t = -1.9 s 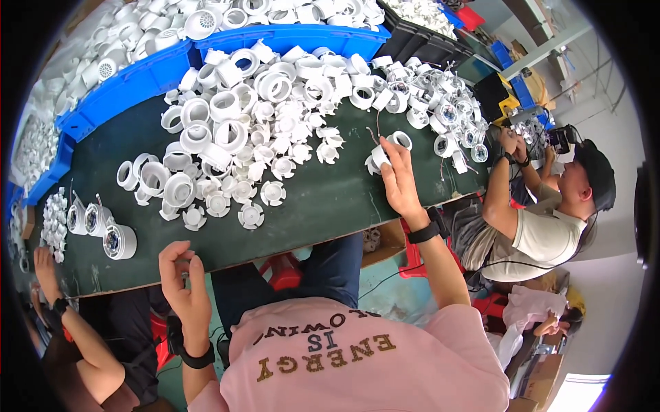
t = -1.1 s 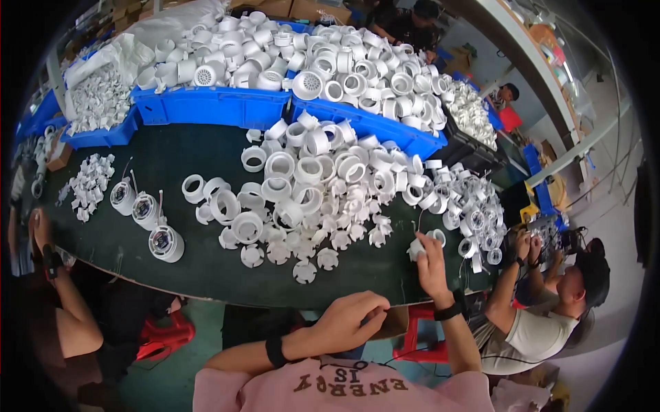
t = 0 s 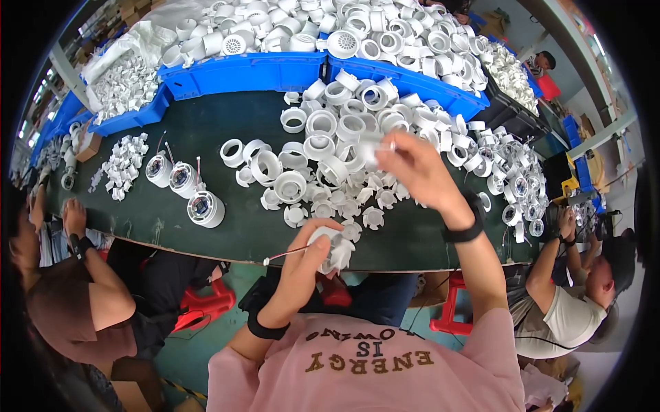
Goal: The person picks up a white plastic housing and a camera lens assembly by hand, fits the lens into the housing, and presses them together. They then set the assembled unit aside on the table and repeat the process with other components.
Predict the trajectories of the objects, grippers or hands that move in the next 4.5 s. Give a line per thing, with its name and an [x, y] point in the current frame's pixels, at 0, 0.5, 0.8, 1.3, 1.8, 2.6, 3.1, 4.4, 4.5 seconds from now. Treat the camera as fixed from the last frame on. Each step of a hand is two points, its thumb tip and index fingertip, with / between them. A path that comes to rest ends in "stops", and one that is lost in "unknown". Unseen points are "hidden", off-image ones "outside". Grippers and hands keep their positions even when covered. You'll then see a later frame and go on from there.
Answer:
white lens assembly with wire: [323, 244] [363, 249] [372, 257] [390, 269] [360, 221] [401, 244] [400, 251] [404, 273] [403, 274]
white finned plastic insert: [338, 254] [375, 249] hidden hidden hidden hidden hidden hidden hidden
white plastic ring housing: [373, 150] [392, 250] [392, 260] [406, 275] [374, 221] [389, 239] [389, 242] hidden hidden
white outer housing with bracket: hidden hidden hidden hidden hidden [316, 121] [312, 109] [376, 263] [376, 264]
left hand: [327, 234]/[343, 226] [359, 222]/[369, 234] [373, 239]/[378, 235] [393, 264]/[399, 251] [362, 212]/[362, 205] [305, 138]/[308, 121] [315, 132]/[311, 110] [392, 224]/[391, 255] [394, 226]/[393, 258]
right hand: [378, 158]/[377, 149] [382, 275]/[394, 230] [381, 282]/[393, 238] [392, 292]/[404, 240] [378, 248]/[393, 204] [389, 264]/[403, 221] [388, 268]/[401, 227] [405, 290]/[420, 254] [405, 291]/[421, 256]

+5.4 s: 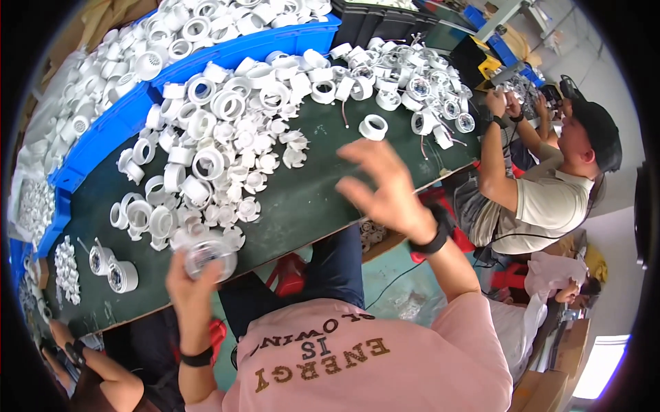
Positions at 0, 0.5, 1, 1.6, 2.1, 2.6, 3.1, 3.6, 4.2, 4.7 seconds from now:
white lens assembly with wire: [209, 260] [135, 282] [125, 254] stops
white lens assembly with wire: [442, 136] [444, 136] [299, 131] [349, 131] [347, 134] [344, 135] [361, 151] [256, 234] [192, 242] [207, 267]
white finned plastic insert: hidden hidden [300, 157] [342, 144] [341, 145] [340, 142] [361, 152] [275, 245] [212, 226] [226, 256]
white outer housing with bracket: [204, 253] [136, 284] [135, 255] stops
left hand: [216, 261]/[201, 243] [131, 281]/[128, 274] [121, 264]/[104, 260] [305, 218]/[302, 205] [303, 136]/[301, 129] [293, 117]/[293, 116] [322, 132]/[311, 143] [224, 225]/[261, 206] [177, 245]/[195, 214] [193, 249]/[211, 236]
right hand: [349, 184]/[347, 154] [442, 137]/[450, 124] [300, 141]/[291, 119] [354, 135]/[347, 115] [351, 139]/[346, 118] [347, 139]/[343, 117] [383, 139]/[349, 142] [250, 196]/[242, 217] [210, 85]/[207, 74] [173, 65]/[173, 63]

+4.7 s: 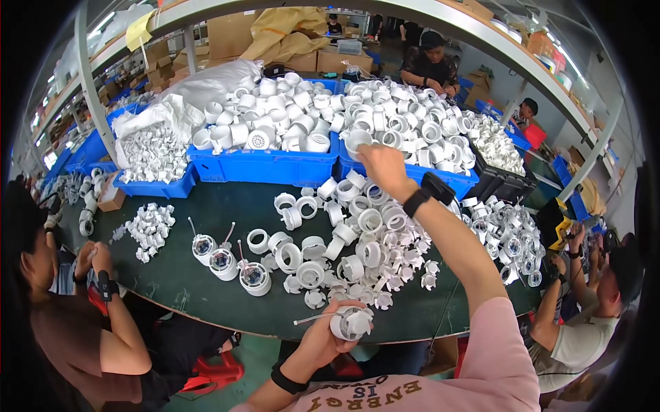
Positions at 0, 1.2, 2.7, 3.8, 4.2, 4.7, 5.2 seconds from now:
white lens assembly with wire: [344, 323] [335, 317] [408, 332] [422, 323] [424, 336] [427, 311] [420, 340]
white plastic ring housing: [357, 143] [384, 225] [416, 333] [404, 327] [404, 333] [400, 309] [399, 335]
white outer housing with bracket: hidden hidden hidden hidden [308, 135] [396, 311] [396, 342]
left hand: [336, 306]/[360, 305] [323, 297]/[348, 305] [399, 332]/[400, 309] [319, 154]/[308, 134] [316, 134]/[296, 129] [391, 320]/[396, 287] [394, 343]/[394, 317]
right hand: [363, 159]/[363, 156] [384, 231]/[392, 226] [412, 342]/[414, 300] [411, 336]/[411, 309] [416, 345]/[416, 322] [422, 331]/[414, 291] [396, 369]/[407, 322]

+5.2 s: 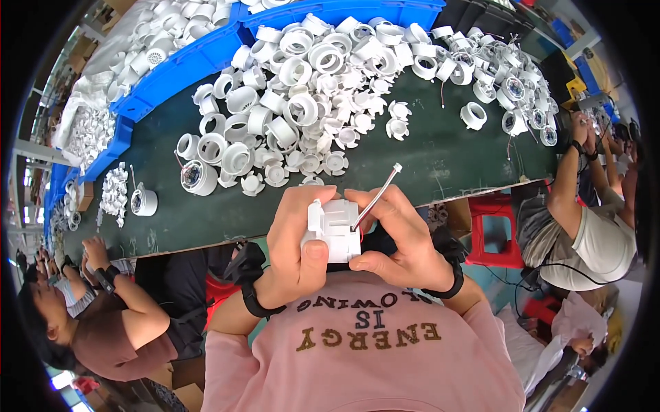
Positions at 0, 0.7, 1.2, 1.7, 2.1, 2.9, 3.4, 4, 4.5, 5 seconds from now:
white lens assembly with wire: [351, 231] [343, 199] [172, 221] [173, 200] stops
white lens assembly with wire: [513, 123] [513, 123] [514, 124] [400, 116] [454, 122] [442, 129] [410, 175] [365, 175] [365, 183] [366, 205]
white finned plastic insert: [397, 129] [397, 129] [397, 129] [394, 129] [441, 137] [436, 136] [418, 150] [384, 175] [375, 184] hidden
white plastic ring housing: hidden hidden hidden hidden hidden hidden hidden [422, 167] [389, 182] [390, 207]
white outer housing with bracket: [326, 233] [316, 193] [181, 223] [182, 202] stops
left hand: [318, 237]/[327, 192] [337, 207]/[309, 164] [162, 215]/[173, 209] [202, 195]/[190, 187] [356, 167]/[354, 144] [408, 117]/[408, 114] [422, 194]/[426, 138] [355, 152]/[374, 154] [350, 161]/[367, 158] [354, 188]/[370, 175]
right hand: [346, 269]/[350, 195] [341, 238]/[345, 178] [508, 134]/[512, 111] [406, 130]/[400, 100] [461, 129]/[455, 108] [444, 137]/[446, 115] [427, 181]/[427, 150] [423, 186]/[422, 183] [384, 198]/[385, 151] [387, 231]/[386, 172]

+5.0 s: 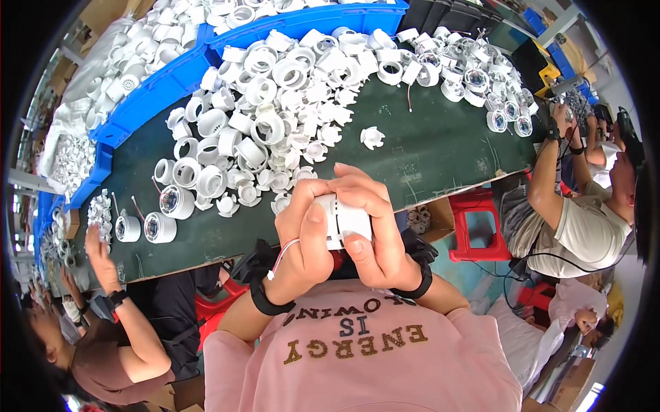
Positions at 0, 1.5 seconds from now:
white lens assembly with wire: [328, 221] [379, 154]
white plastic ring housing: [355, 220] [355, 151]
left hand: [317, 205]/[335, 190] [208, 135]/[194, 114]
right hand: [352, 245]/[346, 187] [397, 151]/[361, 134]

